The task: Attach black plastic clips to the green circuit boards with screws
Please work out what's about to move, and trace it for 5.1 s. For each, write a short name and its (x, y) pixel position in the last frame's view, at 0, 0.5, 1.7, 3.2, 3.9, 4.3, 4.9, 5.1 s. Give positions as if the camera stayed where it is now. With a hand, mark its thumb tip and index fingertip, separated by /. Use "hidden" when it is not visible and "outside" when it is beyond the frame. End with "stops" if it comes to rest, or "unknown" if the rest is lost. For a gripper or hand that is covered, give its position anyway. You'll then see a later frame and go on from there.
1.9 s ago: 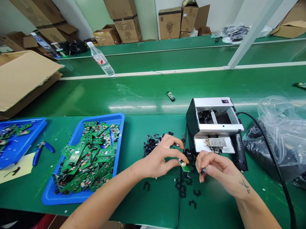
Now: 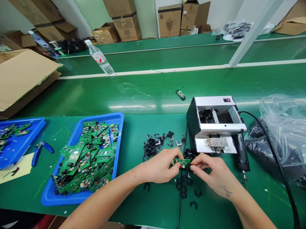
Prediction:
green circuit board: (182, 163) (183, 162) (191, 145) (199, 147) stops
black electric screwdriver: (241, 153) (241, 153) (235, 134) outside (303, 120) (305, 123) outside outside
left hand: (179, 164)/(181, 164) (182, 164)/(183, 166) (184, 150)/(194, 151) (186, 152)/(196, 151) (190, 154)/(196, 151) (191, 154)/(196, 151) (187, 154)/(195, 151) (188, 154)/(195, 152)
right hand: (191, 166)/(193, 169) (192, 164)/(194, 169) (228, 133)/(232, 132) unknown

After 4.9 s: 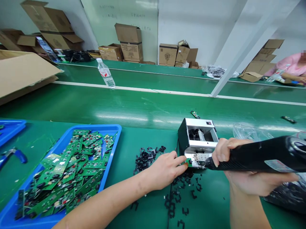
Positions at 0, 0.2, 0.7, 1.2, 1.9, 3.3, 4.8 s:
green circuit board: (187, 162) (187, 162) (188, 162) (188, 162) (189, 162) (173, 149) (179, 172)
black electric screwdriver: (258, 157) (259, 158) (251, 158) (246, 152) (241, 154) (224, 158) (224, 158)
left hand: (178, 169)/(185, 167) (178, 169)/(185, 167) (180, 169)/(185, 167) (180, 168)/(186, 166) (181, 169)/(185, 167) (179, 153)/(172, 155) (184, 175)/(182, 173)
right hand: outside/(230, 148) outside/(228, 152) outside/(232, 151) outside/(221, 151) outside/(210, 152) (218, 177)/(216, 175) (192, 178)/(193, 180)

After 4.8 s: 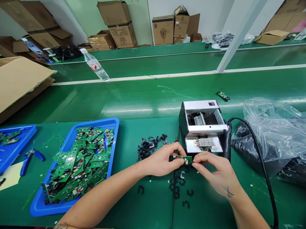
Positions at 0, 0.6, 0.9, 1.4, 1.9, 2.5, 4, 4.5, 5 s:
green circuit board: (181, 159) (183, 159) (185, 159) (189, 149) (188, 149) (187, 149) (189, 149) stops
black electric screwdriver: (227, 141) (227, 141) (227, 141) (227, 141) (227, 141) (227, 141) (282, 155) (271, 151) (253, 131)
left hand: (185, 161)/(184, 159) (186, 161)/(185, 160) (185, 158)/(185, 161) (182, 154)/(187, 158) (180, 155)/(184, 155) (181, 156)/(186, 155) (178, 155)/(184, 155) (180, 156)/(184, 155) (183, 156)/(185, 155)
right hand: (195, 163)/(195, 165) (195, 160)/(195, 162) (196, 160)/(196, 163) (195, 155)/(195, 158) (200, 155)/(197, 150) (193, 153)/(191, 149) unknown

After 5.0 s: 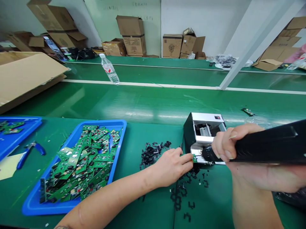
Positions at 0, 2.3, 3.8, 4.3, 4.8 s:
green circuit board: (194, 158) (190, 159) (155, 131) (157, 109) (157, 109)
black electric screwdriver: (258, 146) (262, 161) hidden hidden hidden
left hand: (187, 166)/(188, 164) (185, 166)/(187, 165) (170, 130)/(169, 128) (136, 128)/(141, 122) (112, 139)/(117, 134)
right hand: outside/(237, 140) outside/(240, 153) unknown

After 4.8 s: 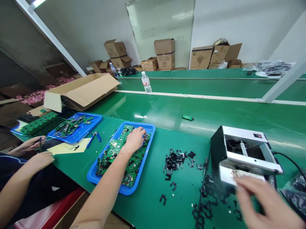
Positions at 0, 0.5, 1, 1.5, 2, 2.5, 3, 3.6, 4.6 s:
green circuit board: hidden (145, 132) (178, 149) (198, 176) (199, 177) (201, 177) (208, 178) (221, 175) (220, 177)
left hand: (142, 139)/(146, 135) (145, 135)/(146, 130) (178, 153)/(181, 150) (197, 179)/(198, 177) (199, 181)/(200, 176) (201, 181)/(199, 177) (204, 176)/(204, 180) (212, 178)/(213, 181) (210, 179)/(212, 179)

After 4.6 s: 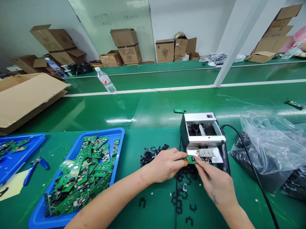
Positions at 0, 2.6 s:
right hand: (199, 166)/(195, 159) (288, 146)/(214, 133)

